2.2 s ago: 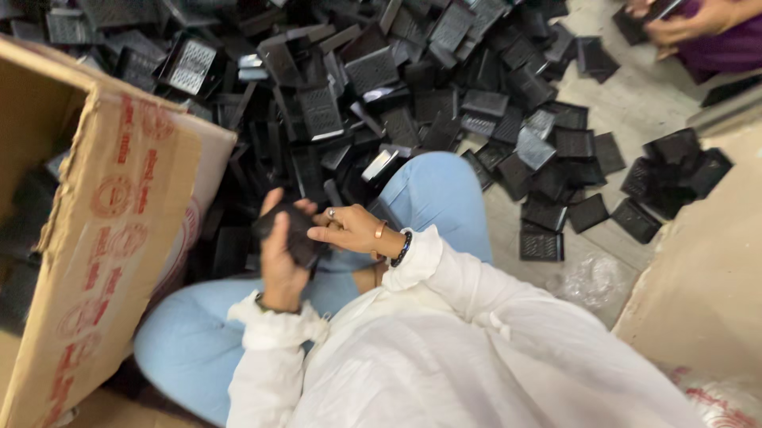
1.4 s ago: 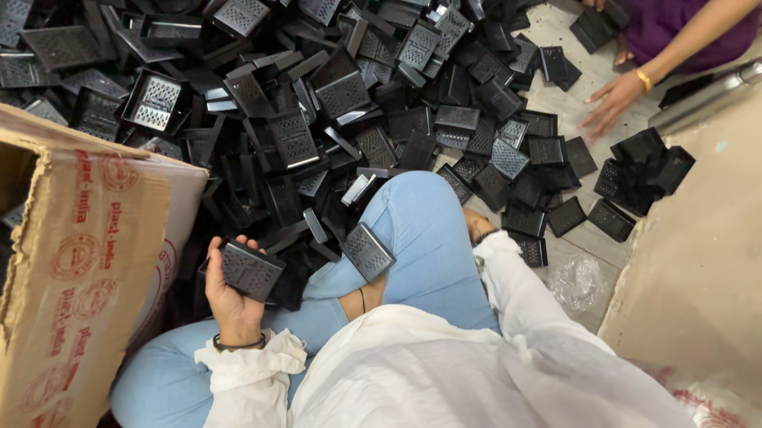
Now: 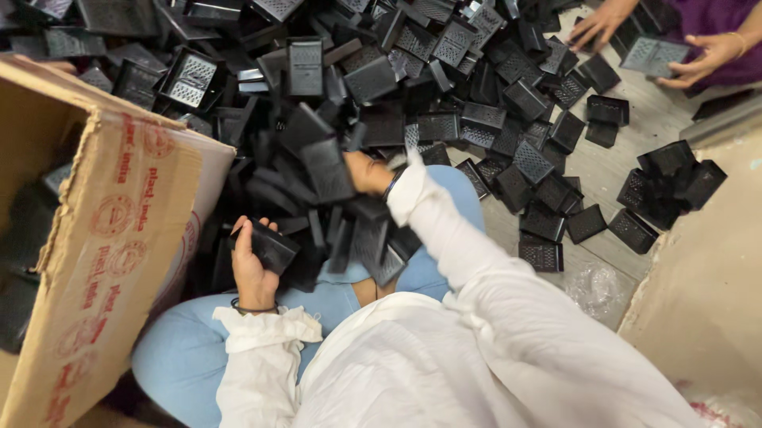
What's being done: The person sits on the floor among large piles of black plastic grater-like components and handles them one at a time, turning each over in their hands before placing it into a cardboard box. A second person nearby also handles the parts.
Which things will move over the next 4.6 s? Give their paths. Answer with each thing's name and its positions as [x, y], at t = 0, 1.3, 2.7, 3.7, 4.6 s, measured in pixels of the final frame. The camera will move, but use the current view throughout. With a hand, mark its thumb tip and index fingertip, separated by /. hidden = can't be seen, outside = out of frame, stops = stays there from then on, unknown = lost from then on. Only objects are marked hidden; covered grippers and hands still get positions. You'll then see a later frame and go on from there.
black perforated plastic tray: [269, 247] [291, 257] [293, 258] hidden hidden
black plastic case half: [330, 170] [306, 257] [305, 261] hidden hidden
black perforated plastic tray: hidden hidden hidden [312, 153] [267, 246]
left hand: [245, 225]/[245, 216] [289, 236]/[284, 220] [272, 250]/[271, 230] [143, 212]/[51, 212] [270, 223]/[259, 198]
right hand: [338, 181]/[329, 165] [304, 272]/[296, 229] [297, 287]/[292, 247] [318, 170]/[323, 139] [287, 243]/[285, 241]

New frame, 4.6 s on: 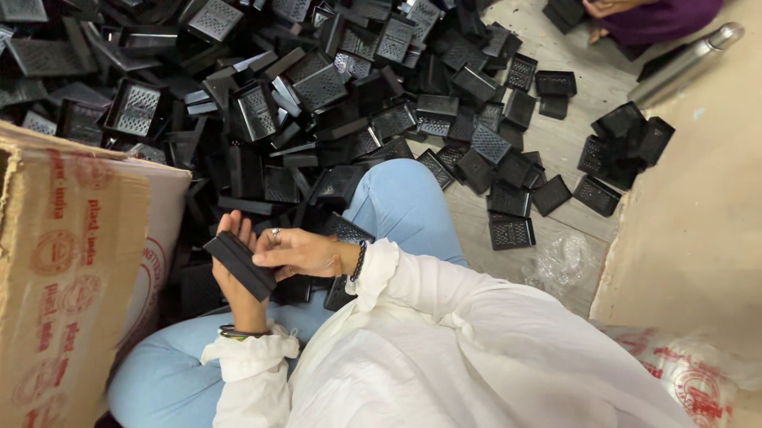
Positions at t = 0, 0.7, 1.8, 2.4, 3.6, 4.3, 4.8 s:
black perforated plastic tray: [240, 264] [234, 258] [268, 251] [288, 220] hidden hidden hidden
black perforated plastic tray: hidden hidden hidden hidden [300, 160] [277, 187] [256, 212]
left hand: [240, 241]/[226, 218] [177, 269]/[199, 238] [217, 248]/[231, 223] [313, 247]/[286, 226] outside [277, 199]/[291, 190] [251, 204]/[259, 193]
right hand: [260, 258]/[259, 257] [247, 277]/[244, 245] [298, 250]/[282, 232] [321, 224]/[314, 212] [315, 173]/[312, 151] [304, 195]/[303, 165] [275, 242]/[269, 196]

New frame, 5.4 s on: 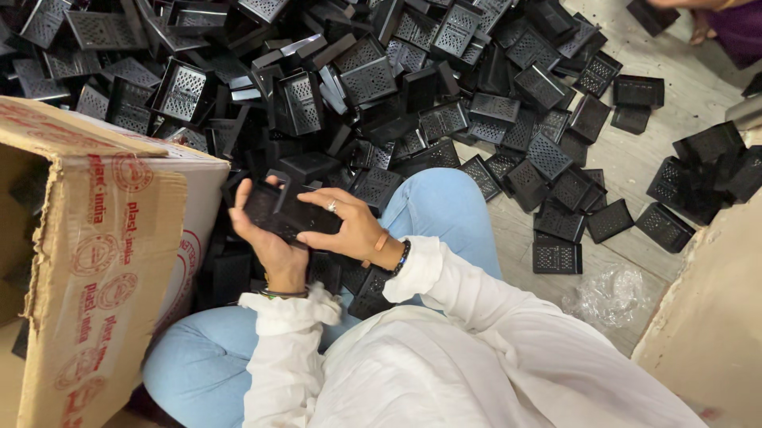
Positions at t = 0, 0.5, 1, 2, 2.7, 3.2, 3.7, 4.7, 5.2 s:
black perforated plastic tray: [276, 212] [310, 218] [309, 221] hidden hidden hidden hidden hidden hidden
black perforated plastic tray: hidden hidden hidden [379, 117] [285, 245] [321, 195] [333, 197] hidden hidden
left hand: [236, 209]/[247, 180] [275, 213]/[285, 195] [307, 211]/[290, 197] [94, 223]/[2, 213] [268, 231]/[256, 216] [318, 190]/[321, 174] [274, 187]/[314, 158] unknown
right hand: [304, 241]/[301, 197] [312, 246]/[310, 205] [318, 247]/[314, 212] [382, 134]/[388, 122] [356, 196]/[352, 189] [334, 217]/[341, 201] [338, 228]/[338, 195] [396, 174]/[385, 149] [336, 256]/[326, 233]

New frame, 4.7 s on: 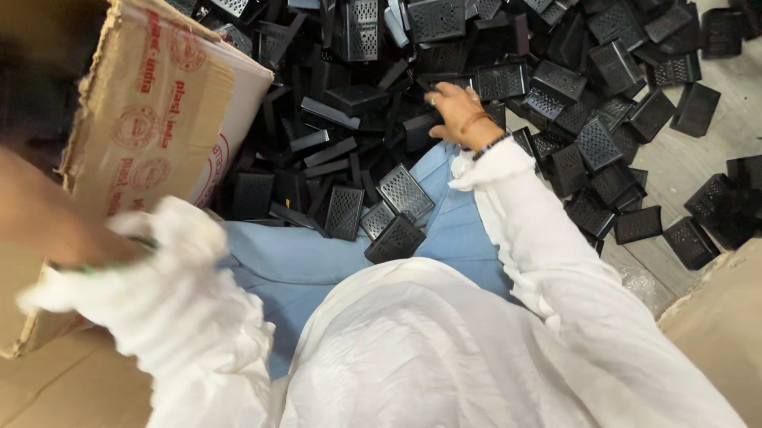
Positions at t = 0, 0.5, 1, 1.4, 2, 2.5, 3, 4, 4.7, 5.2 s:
black perforated plastic tray: hidden [330, 176] [292, 185] [333, 172] [334, 188] [321, 165] [324, 142] [322, 170] [326, 160] hidden
black plastic case half: hidden hidden hidden hidden [444, 90] [358, 63] [333, 144] [328, 170] [330, 160] hidden
right hand: [431, 132]/[427, 103] [359, 199]/[354, 172] [483, 114]/[499, 97] [465, 120]/[505, 94] [457, 117]/[459, 90] [369, 75]/[380, 73] [330, 171]/[335, 114] [329, 203]/[324, 162] [360, 166]/[353, 147] [368, 124]/[371, 102]

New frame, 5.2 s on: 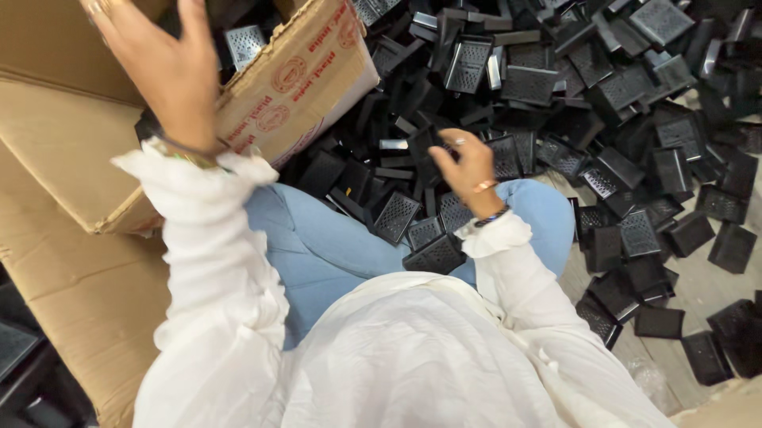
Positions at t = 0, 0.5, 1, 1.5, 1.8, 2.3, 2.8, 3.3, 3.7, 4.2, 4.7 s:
black perforated plastic tray: [429, 149] [406, 124] [321, 173] [388, 185] [376, 190] [380, 181] [370, 191] hidden hidden hidden hidden
black perforated plastic tray: hidden hidden hidden hidden hidden hidden hidden [424, 119] [372, 167] [328, 162] [335, 164]
right hand: [434, 150]/[443, 133] [426, 124]/[423, 110] [399, 235]/[386, 213] [401, 192]/[407, 169] [392, 205]/[394, 170] [383, 216]/[390, 179] [397, 197]/[386, 185] [419, 154]/[415, 143] [396, 195]/[398, 172] [410, 169]/[400, 151] [446, 201]/[444, 151]

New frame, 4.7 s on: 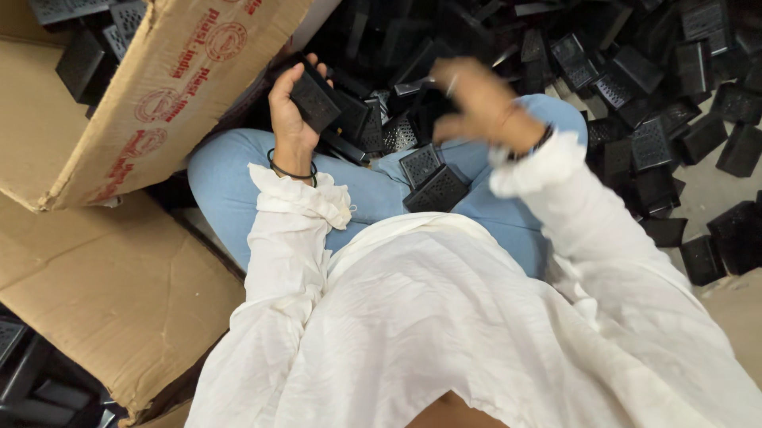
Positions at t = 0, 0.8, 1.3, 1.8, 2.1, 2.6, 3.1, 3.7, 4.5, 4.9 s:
black perforated plastic tray: [313, 97] [338, 112] [395, 80] [357, 100] [370, 103] [366, 99] hidden hidden hidden hidden
black plastic case half: hidden [452, 148] [406, 93] [379, 97] [375, 105] [370, 102] hidden hidden hidden hidden
black perforated plastic tray: hidden hidden hidden hidden hidden hidden [394, 115] [357, 92] [305, 100] [308, 100]
left hand: [298, 66]/[310, 55] [328, 93]/[322, 70] [389, 89]/[390, 89] [294, 62]/[345, 42] [328, 68]/[358, 51] [370, 79]/[352, 47] outside [377, 119]/[330, 54] [282, 80]/[294, 63] [274, 69]/[288, 63]
right hand: [442, 128]/[436, 69] [468, 148]/[450, 131] [405, 94]/[412, 54] [378, 117]/[382, 75] [366, 126]/[375, 83] [396, 108]/[386, 94] [385, 106]/[389, 86] [381, 113]/[382, 94] [461, 63]/[457, 51] [409, 164]/[386, 133]

